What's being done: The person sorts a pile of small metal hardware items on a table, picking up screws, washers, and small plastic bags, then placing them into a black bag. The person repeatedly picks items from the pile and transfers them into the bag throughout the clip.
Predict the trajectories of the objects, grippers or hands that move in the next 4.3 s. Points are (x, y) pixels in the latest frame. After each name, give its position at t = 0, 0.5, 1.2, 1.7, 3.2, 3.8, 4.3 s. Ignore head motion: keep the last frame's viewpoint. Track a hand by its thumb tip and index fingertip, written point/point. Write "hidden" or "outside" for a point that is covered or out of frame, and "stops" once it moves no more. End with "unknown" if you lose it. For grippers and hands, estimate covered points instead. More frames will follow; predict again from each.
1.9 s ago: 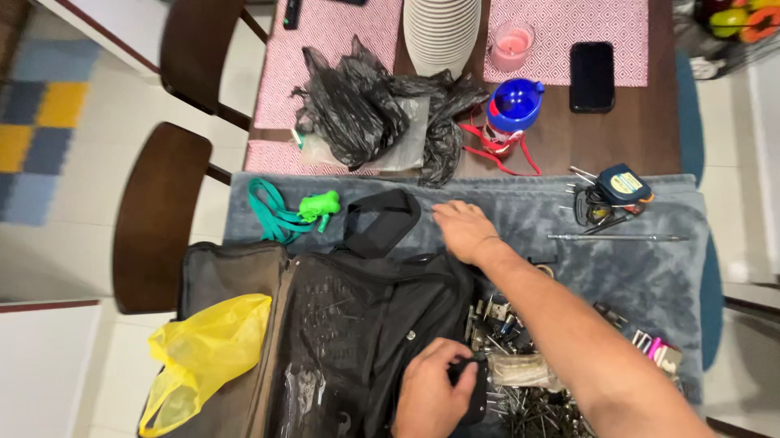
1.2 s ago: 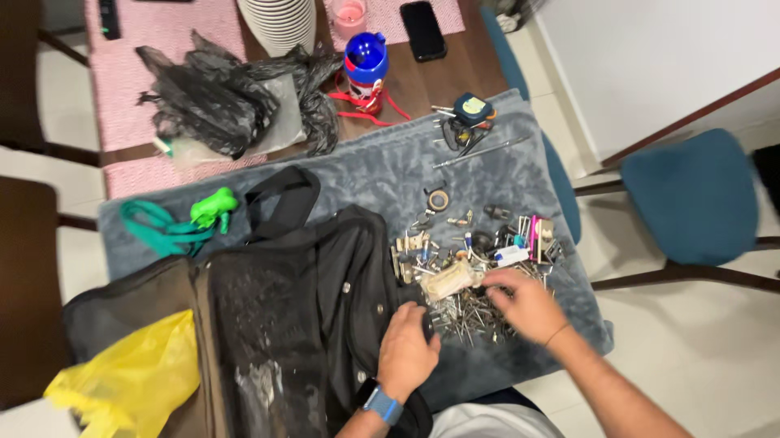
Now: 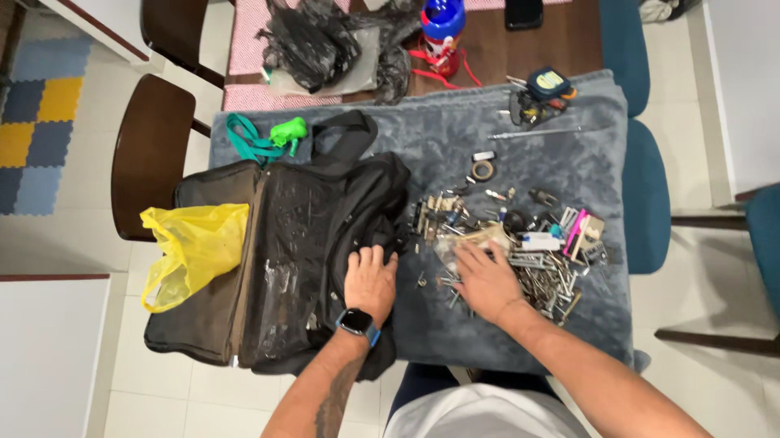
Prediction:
clear packet of wooden dowels: (478, 242) (490, 244) hidden hidden (500, 246) hidden hidden
left hand: (388, 271)/(393, 252) (396, 279)/(394, 267) (437, 287)/(423, 261) (426, 294)/(426, 288) (478, 257)/(480, 222) (423, 273)/(418, 252) (327, 155)/(324, 129)
right hand: (458, 287)/(458, 261) (422, 260)/(415, 233) (472, 236)/(471, 226) (436, 251)/(435, 247) (499, 212)/(497, 205) (465, 241)/(463, 227) (392, 169)/(388, 156)

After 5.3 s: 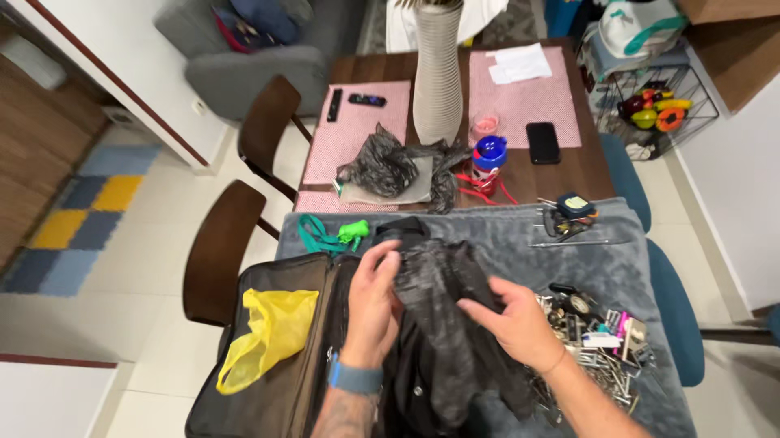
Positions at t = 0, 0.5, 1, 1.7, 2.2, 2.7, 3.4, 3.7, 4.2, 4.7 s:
small black plastic bag: (448, 319) (454, 355) (443, 425) (479, 379) (467, 390) (495, 390) (488, 402) (502, 421) (501, 432) (486, 417)
left hand: (394, 265)/(396, 251) (439, 368)/(448, 377) outside (434, 407)/(429, 399) (413, 365)/(416, 376) (406, 381)/(402, 367) (422, 382)/(407, 375) (450, 431)/(456, 437) outside/(464, 410) outside/(444, 393)
right hand: (463, 306)/(461, 282) (519, 413)/(539, 374) outside (544, 419)/(527, 406) (522, 394)/(519, 381) (565, 404)/(545, 382) (573, 426)/(588, 424) outside/(546, 407) outside/(525, 411) (514, 418)/(517, 400)

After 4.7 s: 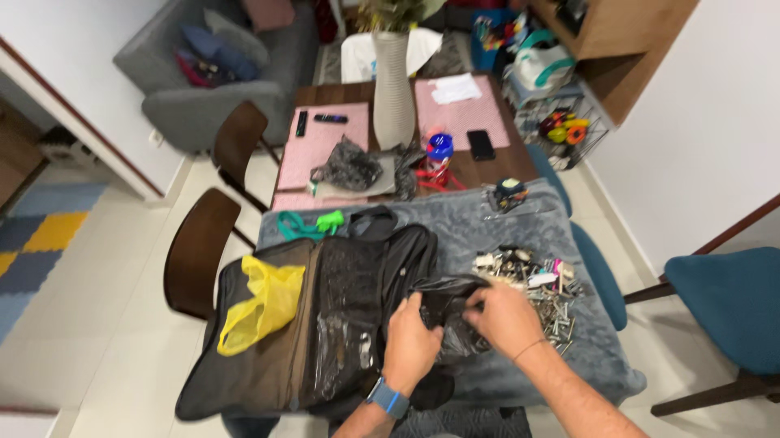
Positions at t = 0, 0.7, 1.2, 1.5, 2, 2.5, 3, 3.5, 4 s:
small black plastic bag: (453, 316) (339, 292) (341, 309) (341, 305) stops
left hand: (436, 327)/(421, 292) (323, 299)/(310, 282) (356, 330)/(340, 305) (351, 332)/(337, 302) (367, 302)/(367, 297) (458, 333)/(458, 322) (521, 335)/(510, 315) (520, 316)/(510, 306) (521, 302)/(515, 300)
right hand: (474, 314)/(475, 302) (369, 309)/(364, 286) (351, 320)/(355, 304) (361, 317)/(365, 296) (397, 308)/(399, 298) (482, 333)/(486, 322) (542, 316)/(542, 308) (533, 280)/(539, 276) (540, 270)/(541, 269)

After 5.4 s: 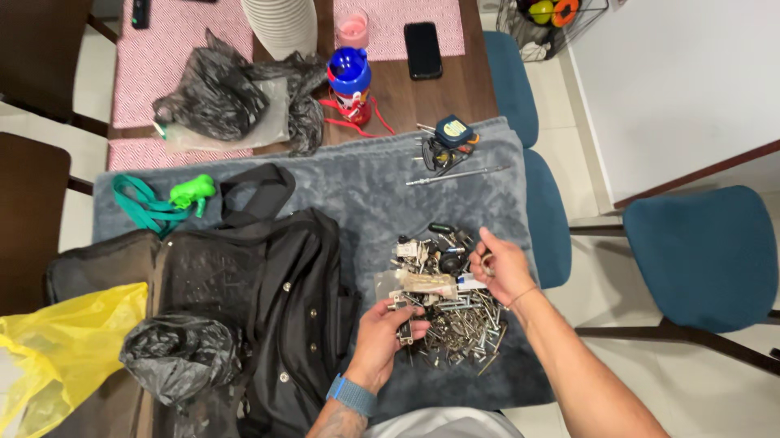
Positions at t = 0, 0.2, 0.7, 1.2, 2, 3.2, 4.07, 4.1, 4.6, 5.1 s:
small black plastic bag: (182, 358) (182, 358) (182, 358) (182, 358) (182, 358) (182, 358) (182, 358) (182, 358) (142, 370) (152, 372)
roll of black tape: (486, 262) (482, 269) (500, 319) (473, 365) outside (469, 172) (449, 177) stops
metal hinge with screws: (403, 321) (406, 322) (431, 349) (443, 398) outside (386, 357) (301, 318) (292, 319) (177, 354) (163, 358)
left hand: (408, 307)/(410, 303) (411, 304)/(413, 301) (440, 308)/(438, 330) (461, 364)/(464, 368) outside (394, 329)/(396, 332) (288, 343)/(288, 328) (279, 348)/(279, 333) (130, 418)/(124, 398) (136, 410)/(133, 402)
right hand: (483, 228)/(480, 249) (495, 234)/(477, 259) (502, 271)/(499, 311) (511, 301)/(455, 319) outside/(342, 406) (459, 191)/(473, 166) (307, 319)/(303, 307) (297, 325)/(294, 309) (166, 374)/(180, 345) (248, 399)/(258, 378)

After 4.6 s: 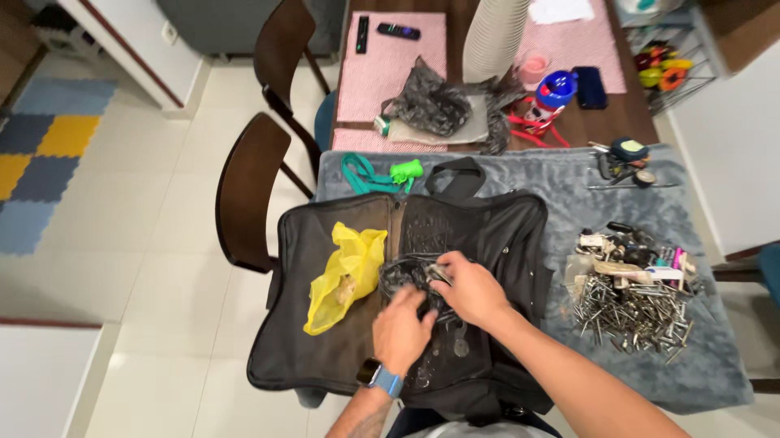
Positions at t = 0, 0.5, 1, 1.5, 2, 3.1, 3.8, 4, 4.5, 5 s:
metal hinge with screws: (439, 275) (423, 279) stops
black caster wheel: (654, 249) (654, 249) (654, 249) (638, 246) (657, 251) (618, 231) (556, 242) (508, 264) hidden hidden
left hand: (429, 310)/(421, 295) (449, 299)/(445, 293) (602, 301)/(597, 287) (638, 294)/(628, 279) (649, 274)/(640, 265) (639, 241)/(617, 219) (559, 248)/(547, 234) (509, 281)/(491, 262) (402, 288)/(369, 278) (404, 295)/(392, 283)
right hand: (439, 287)/(447, 267) (523, 314)/(526, 300) (636, 301)/(635, 294) (639, 255)/(649, 241) (668, 252)/(663, 251) (657, 230)/(649, 214) (584, 230)/(559, 217) (511, 266)/(503, 243) (425, 299)/(439, 263) (453, 295)/(449, 283)

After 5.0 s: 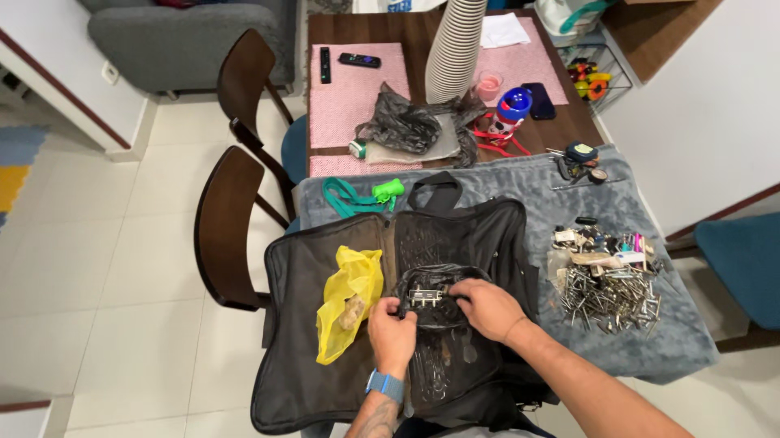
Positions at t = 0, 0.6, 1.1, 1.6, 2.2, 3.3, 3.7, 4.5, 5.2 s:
small black cylindrical part: (586, 220) (586, 220) (586, 220) (584, 218) (589, 252) (597, 266) (587, 267) (578, 273) (591, 273)
left hand: (411, 312)/(397, 302) (528, 324)/(521, 312) (597, 288)/(586, 273) (617, 278)/(603, 271) (607, 247)/(603, 247) (615, 266)/(613, 265) (606, 267)/(605, 266) (596, 274)/(595, 273) (609, 274)/(609, 273)
right hand: (459, 302)/(452, 292) (559, 328)/(559, 319) (637, 270)/(632, 263) (595, 221)/(594, 210) (613, 259)/(603, 250) (624, 238)/(623, 237) (618, 246)/(614, 242) (615, 248)/(616, 237) (624, 254)/(623, 241)

